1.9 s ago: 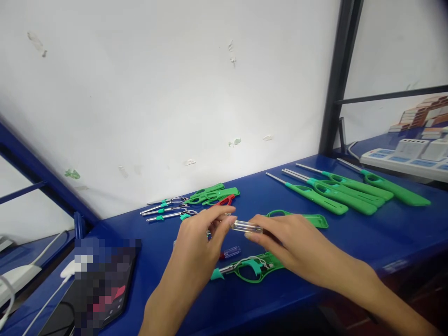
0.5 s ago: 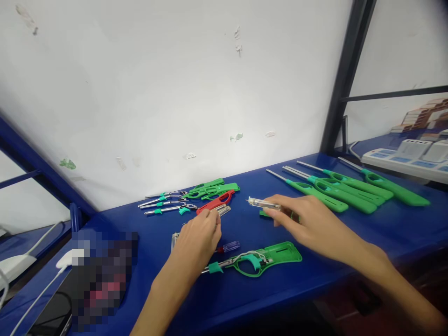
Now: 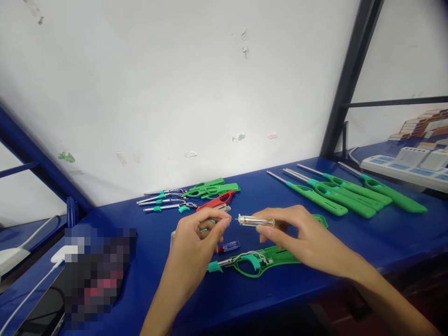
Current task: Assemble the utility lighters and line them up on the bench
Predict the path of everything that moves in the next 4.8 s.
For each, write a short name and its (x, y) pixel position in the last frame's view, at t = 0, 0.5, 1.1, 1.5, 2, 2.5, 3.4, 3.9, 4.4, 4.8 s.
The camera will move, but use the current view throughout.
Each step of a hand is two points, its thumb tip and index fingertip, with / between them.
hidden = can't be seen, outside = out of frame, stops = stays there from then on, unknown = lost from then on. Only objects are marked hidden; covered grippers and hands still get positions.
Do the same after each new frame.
clear lighter fuel tank: (256, 221) (253, 227) (246, 229) (247, 233) (261, 216) (277, 240) (284, 262) (287, 260) (297, 241) (297, 240)
green lighter body with metal nozzle: (249, 262) (249, 262) (249, 262) (249, 262) (249, 262) (260, 261) (260, 264) (259, 264) (261, 265) (260, 268)
left hand: (233, 218)/(232, 223) (239, 220)/(241, 223) (241, 224)/(225, 231) (239, 230)/(216, 241) (242, 220)/(241, 220) (247, 255)/(256, 249) (248, 255)/(255, 258) (246, 252)/(254, 256) (248, 254)/(257, 258) (248, 255)/(257, 260)
right hand: (255, 227)/(242, 223) (250, 234)/(246, 238) (253, 231)/(238, 222) (266, 230)/(241, 226) (266, 220)/(258, 219) (266, 247)/(269, 249) (274, 246)/(281, 261) (270, 246)/(283, 260) (272, 238)/(287, 248) (276, 236)/(289, 248)

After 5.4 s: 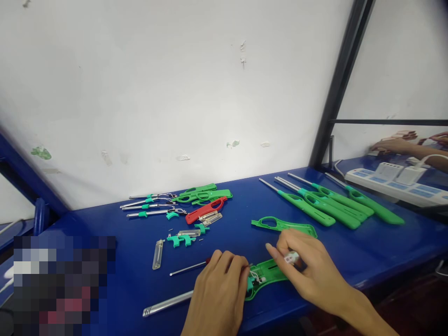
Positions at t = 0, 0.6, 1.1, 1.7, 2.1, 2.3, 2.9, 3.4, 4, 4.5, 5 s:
clear lighter fuel tank: (293, 258) (273, 265) (272, 262) (272, 266) (271, 262) stops
green lighter body with metal nozzle: (251, 282) (252, 283) (252, 284) (253, 287) (252, 288) (254, 287) (252, 291) stops
left hand: (239, 266)/(249, 272) (237, 272)/(250, 265) (237, 275)/(251, 265) (240, 273)/(252, 266) (241, 274)/(251, 265) (241, 273)/(252, 266) (244, 273)/(254, 272) (243, 273)/(254, 273) (241, 275)/(255, 269) stops
right hand: (270, 249)/(289, 265) (263, 265)/(269, 271) (261, 266)/(266, 269) (260, 267)/(264, 270) (262, 266)/(263, 267) (261, 267)/(263, 267) (258, 271)/(262, 270) (259, 271)/(263, 272) (260, 269)/(262, 270) (261, 269)/(262, 270) (258, 272)/(261, 268)

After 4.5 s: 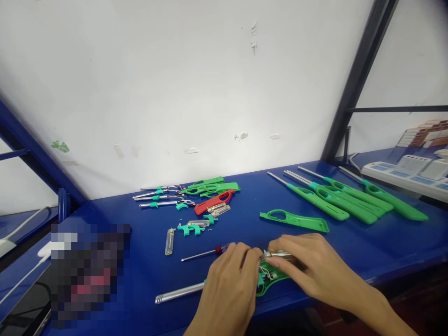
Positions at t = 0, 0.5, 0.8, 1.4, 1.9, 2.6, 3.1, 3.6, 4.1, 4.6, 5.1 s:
clear lighter fuel tank: (279, 254) (278, 254) (278, 256) (274, 251) (270, 255) (272, 252) stops
left hand: (248, 265)/(262, 258) (248, 264)/(261, 260) (248, 265)/(262, 259) (248, 258)/(259, 259) (248, 263)/(260, 261) (248, 259)/(259, 259) (248, 260)/(261, 262) (248, 261)/(260, 261) (247, 260)/(259, 262) (250, 261)/(260, 261) (248, 260)/(256, 248)
right hand: (270, 259)/(271, 260) (267, 261)/(270, 257) (266, 263)/(269, 257) (273, 252)/(264, 250) stops

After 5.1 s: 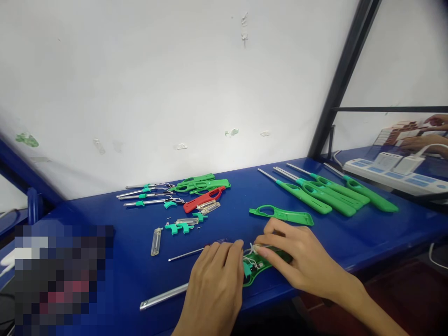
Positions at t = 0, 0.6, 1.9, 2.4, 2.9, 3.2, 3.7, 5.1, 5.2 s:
left hand: (236, 257)/(245, 245) (243, 274)/(245, 259) (242, 272)/(252, 258) (241, 272)/(254, 263) (243, 274)/(248, 249) (241, 273)/(249, 242) (243, 272)/(248, 245) (215, 259)/(229, 258) (214, 259)/(228, 259)
right hand: (259, 248)/(253, 250) (261, 252)/(257, 251) (261, 256)/(253, 256) (262, 257)/(255, 257) (262, 253)/(255, 256) (263, 253)/(255, 253) (255, 273)/(242, 265) (255, 278)/(242, 268) (256, 278)/(242, 269)

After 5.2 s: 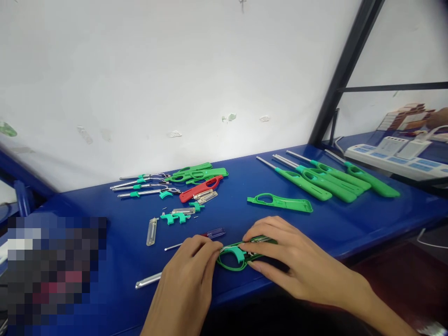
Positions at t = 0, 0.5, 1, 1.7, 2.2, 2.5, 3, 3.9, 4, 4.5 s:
left hand: (210, 248)/(225, 248) (203, 250)/(219, 258) (201, 251)/(220, 251) (207, 252)/(221, 257) (210, 249)/(225, 254) (211, 251)/(225, 255) (210, 247)/(224, 255) (208, 248)/(221, 257) (209, 248)/(221, 259) (211, 251)/(232, 253)

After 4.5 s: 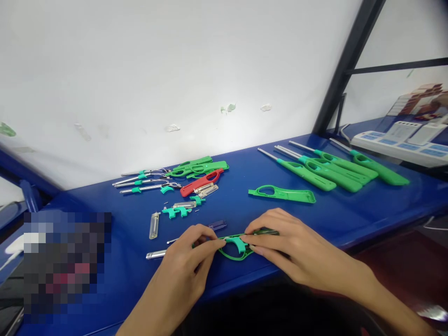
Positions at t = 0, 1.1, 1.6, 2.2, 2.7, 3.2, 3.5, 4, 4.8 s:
green lighter cover half: (283, 194) (283, 194) (283, 194) (282, 195) (252, 227) (255, 228) (256, 234) (253, 243) (253, 243)
left hand: (211, 244)/(232, 244) (212, 243)/(233, 243) (209, 248)/(229, 245) (202, 242)/(223, 226) (191, 239)/(211, 220) (196, 247)/(220, 227) (203, 242)/(221, 228) (207, 245)/(221, 238) (205, 244)/(221, 241)
right hand: (256, 249)/(240, 246) (253, 249)/(237, 245) (295, 199)/(289, 183) (304, 206)/(295, 200) (277, 207)/(266, 219) (272, 206)/(260, 213) (271, 235)/(261, 218) (266, 249)/(256, 233) (267, 249)/(253, 231)

